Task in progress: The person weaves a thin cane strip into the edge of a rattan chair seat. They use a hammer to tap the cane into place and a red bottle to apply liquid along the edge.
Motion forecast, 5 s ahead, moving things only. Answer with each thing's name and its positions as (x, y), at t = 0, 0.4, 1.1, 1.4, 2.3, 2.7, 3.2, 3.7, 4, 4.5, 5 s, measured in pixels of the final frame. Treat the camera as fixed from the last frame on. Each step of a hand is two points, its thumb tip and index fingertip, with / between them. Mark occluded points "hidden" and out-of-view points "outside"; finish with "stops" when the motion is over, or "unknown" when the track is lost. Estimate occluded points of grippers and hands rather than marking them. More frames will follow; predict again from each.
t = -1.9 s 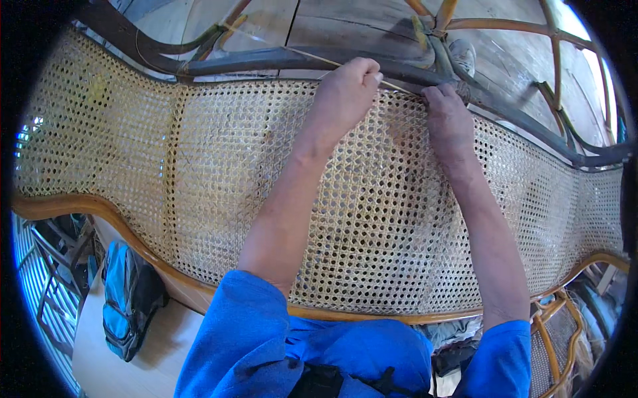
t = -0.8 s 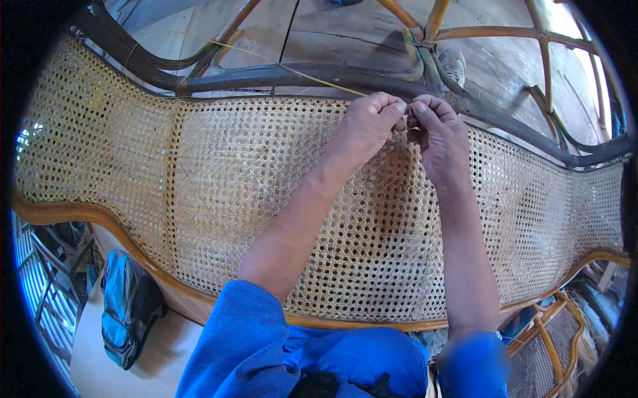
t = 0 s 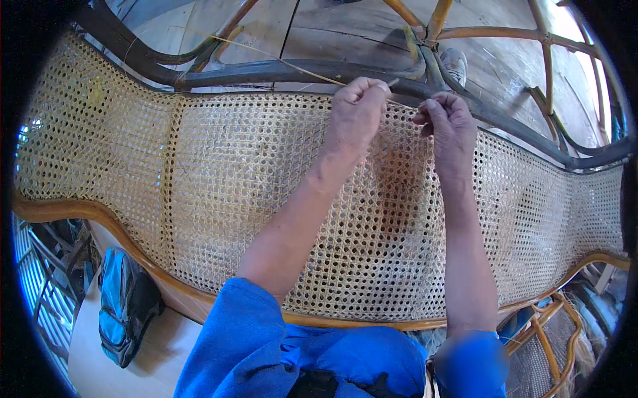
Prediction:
thin cane strip: (297, 68) (295, 66) (337, 53) (360, 42) (375, 31) (402, 38) (406, 36) (382, 28) (284, 49) (302, 49) (321, 51)
left hand: (384, 87)/(388, 95) (367, 77)/(367, 82) (356, 54)/(365, 60) (368, 56)/(374, 62) (377, 56)/(386, 65) (409, 67)/(414, 74) (410, 63)/(417, 73) (378, 51)/(390, 61) (335, 53)/(342, 57) (449, 308)/(445, 303) (453, 350)/(458, 351)
right hand: (430, 99)/(428, 97) (420, 105)/(421, 98) (414, 105)/(416, 98) (413, 101)/(414, 95) (417, 111)/(415, 100) (419, 108)/(415, 101) (421, 106)/(417, 97) (419, 107)/(415, 99) (427, 111)/(424, 95) (452, 299)/(449, 289) (453, 344)/(456, 341)

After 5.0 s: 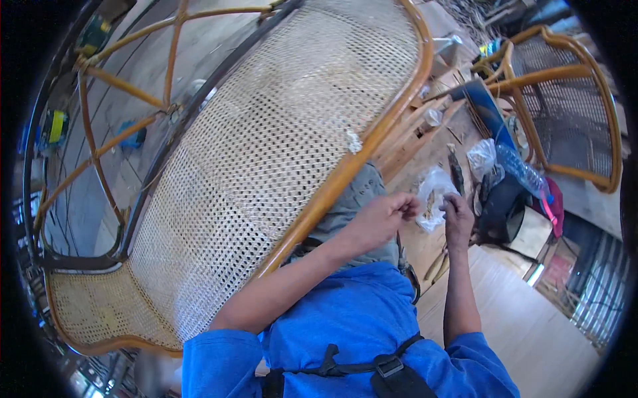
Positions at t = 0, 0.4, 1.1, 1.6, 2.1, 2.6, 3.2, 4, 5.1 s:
thin cane strip: (158, 177) (158, 177) (158, 177) (158, 177) (146, 185) (148, 188) (147, 190) (147, 189) (145, 197)
hammer with blue grip: hidden (391, 265) (411, 227) (305, 195) (206, 158) (199, 163) (201, 165) (199, 168) (194, 160)
left hand: (403, 213)/(418, 207) (441, 193)/(444, 198) (400, 218)/(407, 205) (169, 177)/(167, 170) (167, 166)/(165, 173) (169, 164)/(168, 172) (170, 163)/(165, 171) (168, 162)/(166, 171) (153, 147)/(158, 152)
right hand: (447, 203)/(446, 197) (428, 238)/(429, 236) (406, 241)/(410, 229) (318, 231)/(317, 210) (203, 165)/(214, 155) (193, 166)/(206, 162) (194, 168)/(209, 163) (189, 170)/(206, 166) (194, 168)/(205, 163)

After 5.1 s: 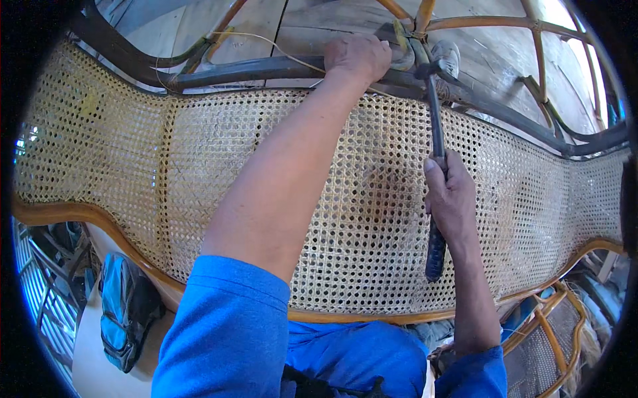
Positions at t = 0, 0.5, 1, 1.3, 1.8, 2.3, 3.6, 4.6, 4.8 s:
hammer with blue grip: (439, 161) (427, 168) (425, 170) (426, 171) (440, 167) (434, 174) (446, 169) (440, 175) (456, 182)
right hand: (427, 163)/(432, 170) (418, 166)/(426, 174) (415, 165)/(425, 173) (416, 165)/(425, 175) (425, 164)/(434, 175) (424, 166)/(434, 176) (433, 164)/(441, 177) (430, 167)/(439, 180) (446, 181)/(455, 185)

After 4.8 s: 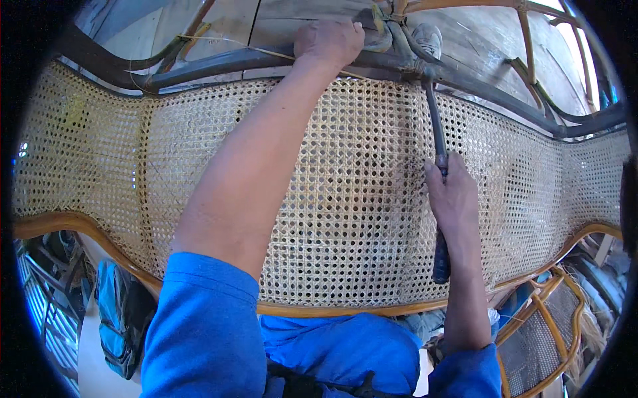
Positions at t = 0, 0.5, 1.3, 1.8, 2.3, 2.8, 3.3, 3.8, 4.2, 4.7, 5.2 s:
thin cane strip: (269, 52) (269, 52) (269, 52) (269, 52) (269, 52) (281, 38) (272, 42) (268, 22) (259, 20) (249, 25) (270, 26)
hammer with blue grip: (441, 164) (436, 169) (430, 149) stops
small metal nail: hidden (372, 118) (390, 145) (400, 162) (396, 138) (372, 78) (370, 79) hidden hidden hidden hidden
left hand: (354, 25)/(341, 28) (298, 72)/(361, 78) (345, 136)/(400, 139) (390, 163)/(396, 163) (363, 126)/(359, 126) (346, 58)/(339, 54) (346, 67)/(341, 64) (351, 71)/(345, 69) (357, 73)/(353, 69) (358, 75)/(353, 70) (353, 72)/(347, 67)
right hand: (429, 164)/(440, 168) (436, 159)/(438, 145) (394, 170)/(390, 154) (414, 152)/(413, 150) (402, 125)/(398, 129) (378, 77)/(379, 69) (374, 77)/(374, 69) (374, 76)/(375, 70) (375, 78)/(372, 71) (380, 81)/(371, 72) (380, 82)/(372, 75)

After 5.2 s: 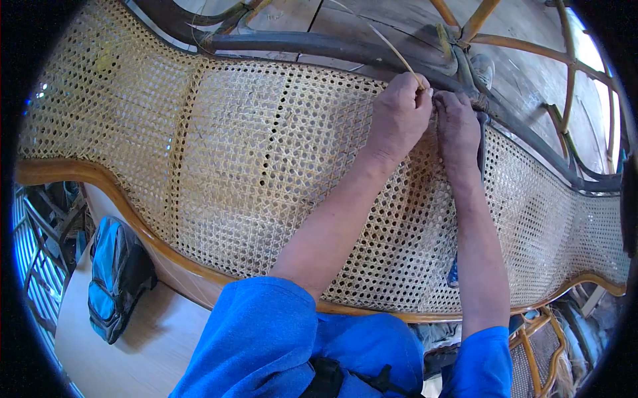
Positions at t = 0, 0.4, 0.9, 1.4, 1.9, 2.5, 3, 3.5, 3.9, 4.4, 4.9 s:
thin cane strip: (361, 20) (349, 34) (358, 27) (359, 31) (363, 30) (365, 31) (371, 30) (371, 26) (372, 27) (373, 29) (396, 54)
hammer with blue grip: (480, 171) (480, 171) (480, 188) (472, 176) (460, 173) (465, 174) (459, 175) (464, 173) (463, 175) (459, 180) (495, 205)
left hand: (427, 89)/(423, 83) (425, 86)/(414, 81) (424, 85)/(413, 83) (425, 86)/(414, 84) (426, 86)/(415, 84) (425, 87)/(416, 84) (424, 86)/(417, 83) (424, 88)/(417, 84) (425, 87)/(418, 84) (424, 87)/(418, 83) (426, 117)/(422, 101)
right hand: (443, 103)/(437, 94) (475, 164)/(490, 151) (467, 190)/(472, 182) (464, 171)/(459, 183) (453, 165)/(451, 179) (454, 168)/(450, 182) (453, 166)/(449, 184) (458, 166)/(451, 182) (458, 168)/(452, 184) (456, 168)/(449, 187) (483, 217)/(496, 204)

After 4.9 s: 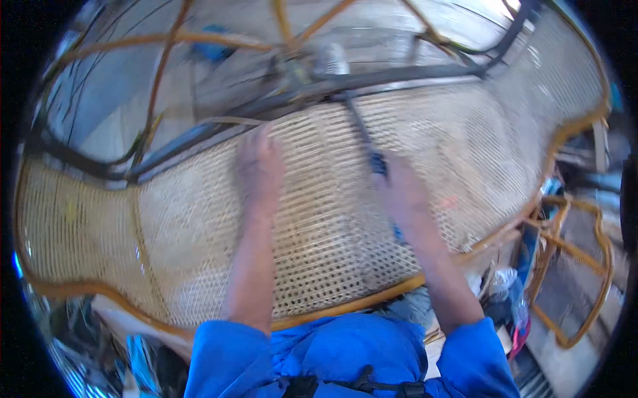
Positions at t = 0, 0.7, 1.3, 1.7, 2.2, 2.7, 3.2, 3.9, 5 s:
red squeeze bottle: hidden hidden hidden hidden (489, 222) (524, 253) (529, 230) (410, 122) (252, 83)
left hand: (274, 141)/(266, 132) (256, 144)/(250, 133) (265, 163)/(258, 147) (291, 163)/(280, 146) (307, 221)/(295, 203) (335, 299)/(336, 272) (339, 288)/(348, 266) (68, 283)/(52, 291) (60, 284)/(61, 283)
right hand: (379, 176)/(385, 156) (478, 223)/(476, 218) (430, 199)/(427, 199) (451, 199)/(446, 197) (501, 224)/(491, 214) (527, 265)/(527, 242) (533, 247)/(533, 217) (411, 129)/(411, 101) (238, 99)/(253, 82)

